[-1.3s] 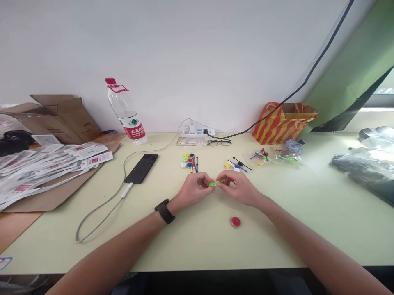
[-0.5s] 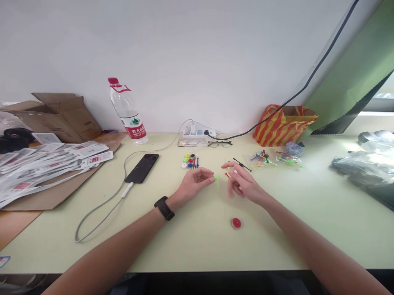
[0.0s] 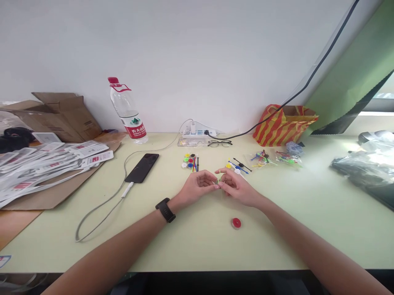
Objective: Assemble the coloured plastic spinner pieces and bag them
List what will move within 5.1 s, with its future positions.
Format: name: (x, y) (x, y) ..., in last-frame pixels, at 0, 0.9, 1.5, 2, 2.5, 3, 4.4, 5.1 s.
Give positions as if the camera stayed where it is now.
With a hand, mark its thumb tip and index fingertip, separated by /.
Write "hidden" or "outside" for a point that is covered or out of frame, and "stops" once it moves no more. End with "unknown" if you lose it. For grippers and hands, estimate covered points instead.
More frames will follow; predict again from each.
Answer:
green plastic spinner: (219, 180) (256, 187) stops
red spinner disc: (236, 223) (234, 220) (221, 198) (213, 183) (212, 180) (211, 177) (214, 186) (217, 183)
red spinner stick: hidden (233, 182) (233, 184) (230, 182) (226, 176) (222, 176) (219, 187) (218, 183)
left hand: (220, 189)/(217, 182) (233, 228)/(241, 222) (224, 204)/(224, 199) (218, 189)/(216, 184) (216, 185)/(214, 180) (218, 183)/(214, 177) (219, 190)/(216, 190) (219, 183)/(217, 181)
right hand: (218, 183)/(216, 177) (239, 165)/(238, 167) (235, 180)/(226, 175) (234, 181)/(223, 178) (231, 178)/(225, 175) (226, 176)/(225, 175) (219, 189)/(216, 186) (227, 173)/(226, 169)

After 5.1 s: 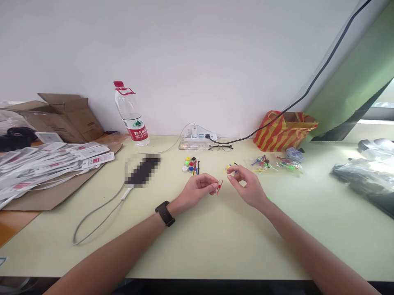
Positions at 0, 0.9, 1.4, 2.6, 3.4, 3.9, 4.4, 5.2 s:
left hand: (220, 187)/(219, 185) (221, 192)/(221, 190) (221, 194)/(225, 192) (222, 195)/(224, 192) (222, 196)/(224, 193) (221, 195)/(223, 193) (221, 195)/(223, 193) (220, 196)/(223, 188)
right hand: (229, 177)/(227, 173) (220, 190)/(217, 180) (224, 193)/(216, 181) (227, 193)/(224, 194) (226, 193)/(225, 196) (227, 193)/(223, 195) (226, 193)/(222, 195) (235, 176)/(230, 167)

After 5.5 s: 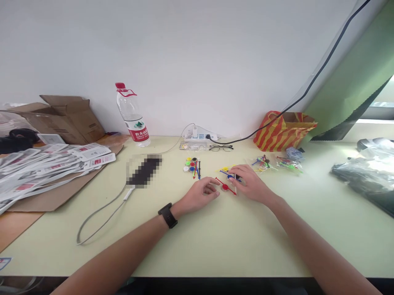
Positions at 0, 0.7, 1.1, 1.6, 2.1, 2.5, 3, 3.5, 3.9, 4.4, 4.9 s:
green plastic spinner: (256, 194) (256, 194) (238, 191) stops
clear plastic bag: hidden hidden (195, 142) (195, 142) (198, 136) (213, 130) (210, 127) (212, 155) (212, 145) (227, 150) (229, 147)
left hand: (221, 194)/(222, 188) (221, 195)/(221, 192) (221, 198)/(222, 196) (193, 149)/(194, 142) (193, 139)/(192, 134) (210, 131)/(204, 135) (208, 137)/(205, 132) (210, 149)/(208, 150) (210, 139)/(209, 132) (226, 152)/(226, 141) (222, 133)/(223, 136)
right hand: (232, 180)/(227, 174) (254, 197)/(252, 174) (248, 195)/(240, 181) (239, 159)/(234, 151) (235, 151)/(232, 143) (212, 139)/(228, 122) (210, 146)/(226, 122) (216, 139)/(217, 131) (220, 134)/(217, 137) (223, 135)/(218, 128) (236, 143)/(212, 141)

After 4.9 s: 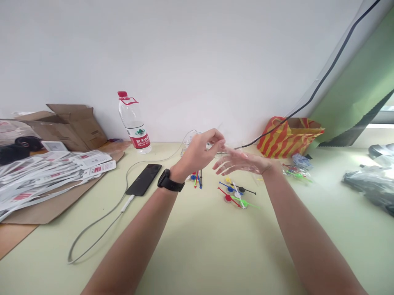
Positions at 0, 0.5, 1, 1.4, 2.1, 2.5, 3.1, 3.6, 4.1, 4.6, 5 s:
clear plastic bag: (233, 157) (233, 158) (219, 174) (214, 174) (214, 145) (212, 151) (212, 153) (209, 148) (208, 145) (210, 144) (210, 148)
left hand: (225, 142)/(226, 145) (230, 147)/(227, 148) (233, 195)/(237, 193) (239, 211)/(236, 206) (191, 125)/(228, 132) (191, 128)/(223, 142) (199, 136)/(224, 150) (187, 128)/(215, 138) (182, 126)/(210, 131) (187, 131)/(207, 130) (197, 134)/(217, 142)
right hand: (240, 153)/(215, 149) (244, 149)/(214, 155) (224, 190)/(208, 180) (221, 192)/(203, 180) (234, 154)/(231, 162) (235, 150)/(230, 152) (231, 145)/(233, 149) (229, 162)/(232, 164) (229, 152)/(229, 153) (229, 150)/(232, 154) (230, 147)/(230, 148)

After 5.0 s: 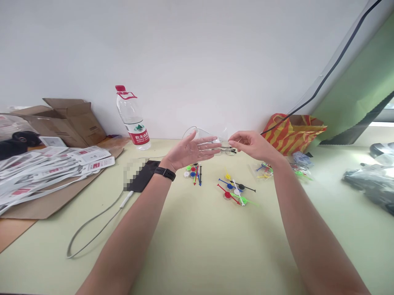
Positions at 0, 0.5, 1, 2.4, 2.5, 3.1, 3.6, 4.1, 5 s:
yellow plastic spinner: (228, 177) (228, 177) (228, 177) (228, 177) (228, 177) (228, 177) (228, 177) (228, 177) (240, 136)
clear plastic bag: (209, 144) (212, 149) (212, 148) (217, 186) (215, 188) (210, 161) (208, 153) (199, 165) (199, 165)
left hand: (196, 130)/(217, 138) (204, 137)/(221, 146) (204, 139)/(219, 146) (216, 168)/(220, 172) (214, 167)/(218, 171) (216, 150)/(227, 137) (216, 159)/(226, 146) (213, 167)/(216, 159) (208, 159)/(216, 155)
right hand: (230, 144)/(230, 145) (231, 142)/(232, 145) (233, 141)/(235, 145) (232, 150)/(219, 147) (234, 163)/(221, 151) (229, 145)/(230, 145) (238, 130)/(237, 132) (222, 169)/(222, 164) (244, 133)/(244, 129)

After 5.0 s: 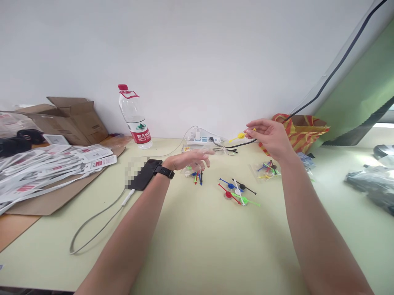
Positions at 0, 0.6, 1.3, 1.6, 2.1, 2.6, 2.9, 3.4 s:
yellow plastic spinner: (241, 136) (224, 153) (202, 170) (202, 170) (202, 172) (205, 172) (204, 171) (202, 175)
bunch of white, blue and black spinners: (237, 188) (237, 188) (237, 188) (238, 188) (242, 143) (234, 145) (232, 145) (224, 151)
left hand: (209, 158)/(217, 155) (212, 159)/(220, 159) (212, 159)/(218, 161) (212, 159)/(218, 159) (212, 161)/(220, 160) (214, 166)/(224, 161) (214, 165)/(225, 157) (212, 169)/(212, 170)
right hand: (245, 133)/(246, 128) (230, 146)/(228, 141) (234, 185)/(231, 179) (236, 184)/(230, 179) (253, 135)/(255, 129) (239, 137)/(239, 132) (235, 137)/(234, 133) (228, 149)/(225, 144)

